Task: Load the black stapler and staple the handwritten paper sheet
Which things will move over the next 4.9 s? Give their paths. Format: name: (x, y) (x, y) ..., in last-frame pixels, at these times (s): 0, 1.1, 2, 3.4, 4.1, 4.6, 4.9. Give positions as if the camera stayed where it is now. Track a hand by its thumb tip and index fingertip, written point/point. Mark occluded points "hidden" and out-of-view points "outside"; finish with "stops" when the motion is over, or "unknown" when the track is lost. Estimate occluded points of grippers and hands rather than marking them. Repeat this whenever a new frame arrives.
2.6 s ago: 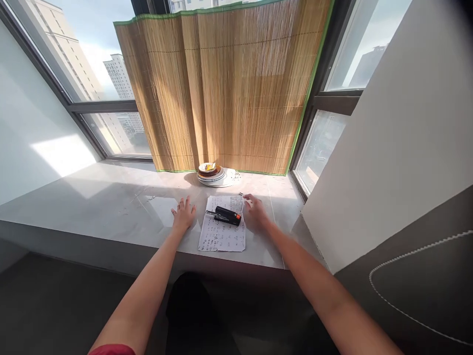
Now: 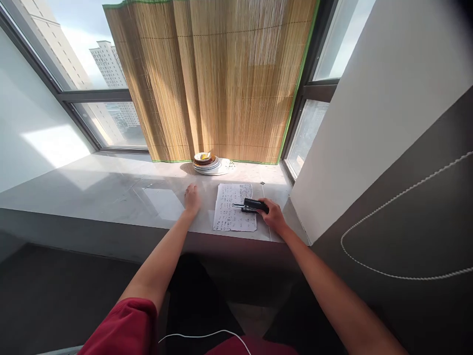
black stapler: (255, 206) (255, 209) (253, 208) (254, 210) (272, 203) (267, 211) (255, 209)
small staple strip: (188, 188) (236, 205) hidden hidden hidden hidden hidden
left hand: (196, 197)/(199, 190) (236, 206)/(240, 203) (242, 209)/(242, 208) (245, 209)/(245, 203) (238, 209)/(239, 207) (246, 218)/(244, 205) (246, 218)/(245, 205)
right hand: (258, 209)/(256, 202) (258, 212)/(255, 205) (257, 212)/(256, 205) (260, 212)/(258, 205) (275, 205)/(275, 199) (267, 213)/(263, 205) (258, 210)/(249, 201)

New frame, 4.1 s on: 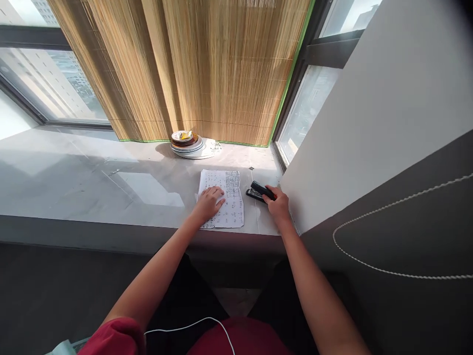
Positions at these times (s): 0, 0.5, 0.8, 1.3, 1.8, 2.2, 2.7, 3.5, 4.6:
black stapler: (261, 191) (255, 201) (242, 198) (239, 195) (238, 196) (239, 197) (253, 194) (219, 186) (221, 186)
left hand: (224, 199)/(225, 196) (232, 208)/(231, 193) (233, 209)/(231, 194) (233, 209)/(230, 190) (233, 210)/(231, 191) (232, 210)/(231, 193) (232, 209)/(230, 191) (199, 187)/(200, 182) (200, 191)/(204, 183)
right hand: (264, 194)/(264, 187) (255, 203)/(251, 195) (246, 200)/(236, 191) (243, 200)/(229, 189) (242, 200)/(227, 191) (240, 202)/(224, 192) (259, 198)/(252, 184) (221, 190)/(216, 179) (220, 191)/(220, 183)

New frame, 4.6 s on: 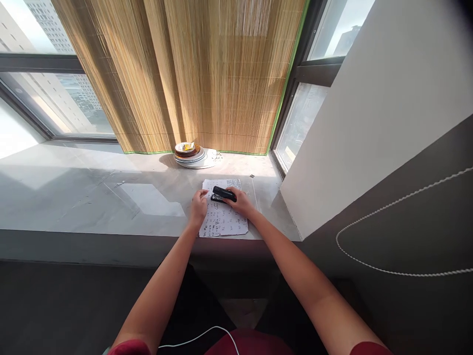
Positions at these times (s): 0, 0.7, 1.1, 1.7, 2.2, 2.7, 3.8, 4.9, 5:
black stapler: (224, 194) (226, 196) (228, 196) (231, 200) (231, 200) (231, 200) (231, 199) (214, 196) (216, 196)
small staple strip: (252, 176) (252, 176) (252, 176) (252, 177) (235, 171) (199, 177) stops
left hand: (204, 200)/(208, 192) (206, 199)/(209, 192) (206, 199)/(210, 192) (209, 199)/(214, 194) (210, 200)/(218, 195) (209, 203)/(218, 198) (203, 191)/(210, 191) (190, 193)/(197, 187) (192, 193)/(197, 187)
right hand: (224, 199)/(223, 191) (227, 201)/(226, 194) (229, 202)/(228, 195) (251, 185)/(248, 184) (234, 170)/(233, 172) (195, 175)/(196, 175) (241, 195)/(241, 197) (218, 203)/(206, 201) (221, 202)/(209, 200)

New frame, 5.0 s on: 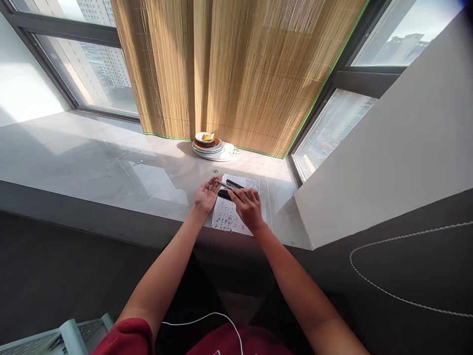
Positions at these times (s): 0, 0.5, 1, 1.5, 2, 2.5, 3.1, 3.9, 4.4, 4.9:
black stapler: (232, 190) (239, 198) (237, 191) (242, 198) stops
small staple strip: (217, 183) (232, 184) (248, 185) (263, 185) (265, 178) stops
small staple strip: (215, 171) (215, 171) (215, 171) (215, 171) (215, 171) (214, 178) (213, 188) (228, 189) (226, 190) hidden
left hand: (209, 183)/(214, 178) (225, 183)/(229, 177) (236, 198)/(240, 185) (225, 185)/(228, 192) (218, 181)/(221, 188) (217, 174)/(223, 171) (210, 188)/(213, 192) (226, 191)/(231, 187) (223, 191)/(228, 190) (225, 192)/(228, 191)
right hand: (238, 198)/(227, 193) (237, 198)/(241, 190) (238, 202)/(224, 196) (264, 183)/(262, 184) (267, 177)/(266, 177) (267, 185)/(266, 186) (269, 184)/(267, 187) (249, 206)/(248, 198) stops

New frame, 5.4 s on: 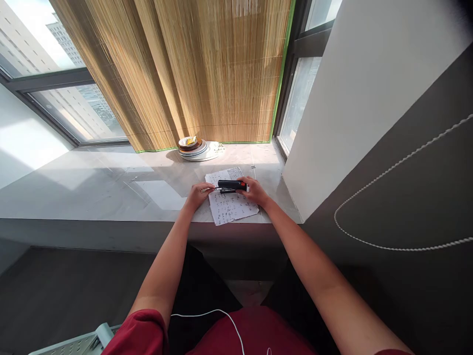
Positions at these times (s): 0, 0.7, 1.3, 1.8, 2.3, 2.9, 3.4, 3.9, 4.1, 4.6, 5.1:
black stapler: (231, 185) (234, 186) (230, 190) (264, 179) (260, 186) (255, 187) (254, 188) (249, 188) stops
handwritten paper sheets: (231, 197) (231, 197) (231, 197) (230, 196) (222, 195) (219, 192) (225, 196) (229, 196) stops
left hand: (213, 189)/(216, 189) (217, 193)/(219, 194) (217, 189)/(213, 191) (215, 195)/(223, 192) (226, 195)/(229, 192) (244, 195)/(243, 181) (251, 195)/(243, 179) (242, 201)/(243, 188) (244, 201)/(246, 187) stops
right hand: (236, 191)/(234, 183) (239, 183)/(238, 178) (231, 195)/(232, 186) (263, 180)/(267, 175) (262, 187)/(262, 181) (257, 188)/(253, 182) (256, 190)/(251, 184) (254, 190)/(245, 182) stops

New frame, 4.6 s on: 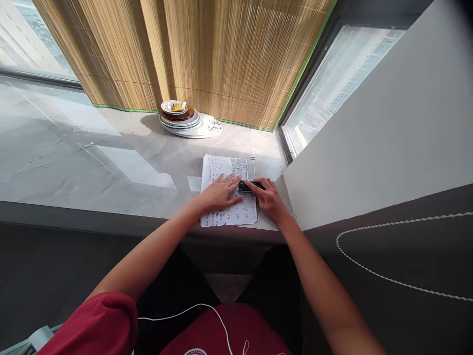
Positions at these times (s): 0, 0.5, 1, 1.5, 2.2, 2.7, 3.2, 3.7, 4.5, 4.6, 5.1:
black stapler: (251, 186) (249, 186) (249, 187) (250, 187) (245, 188) (246, 190) (265, 185) (210, 173) (193, 173) (193, 174) (221, 177)
left hand: (243, 200)/(245, 182) (244, 201)/(244, 181) (244, 201)/(244, 181) (244, 201)/(245, 180) (243, 202)/(245, 181) (242, 200)/(241, 177) (239, 203)/(239, 173) (179, 170)/(182, 166) (164, 176)/(167, 169) stops
right hand: (257, 191)/(244, 181) (257, 192)/(243, 181) (256, 192)/(243, 182) (256, 193)/(243, 182) (253, 194)/(238, 181) (250, 196)/(232, 183) (269, 188)/(269, 179) (207, 179)/(211, 175) (193, 182)/(194, 172) (193, 183)/(194, 173) (219, 180)/(224, 174)

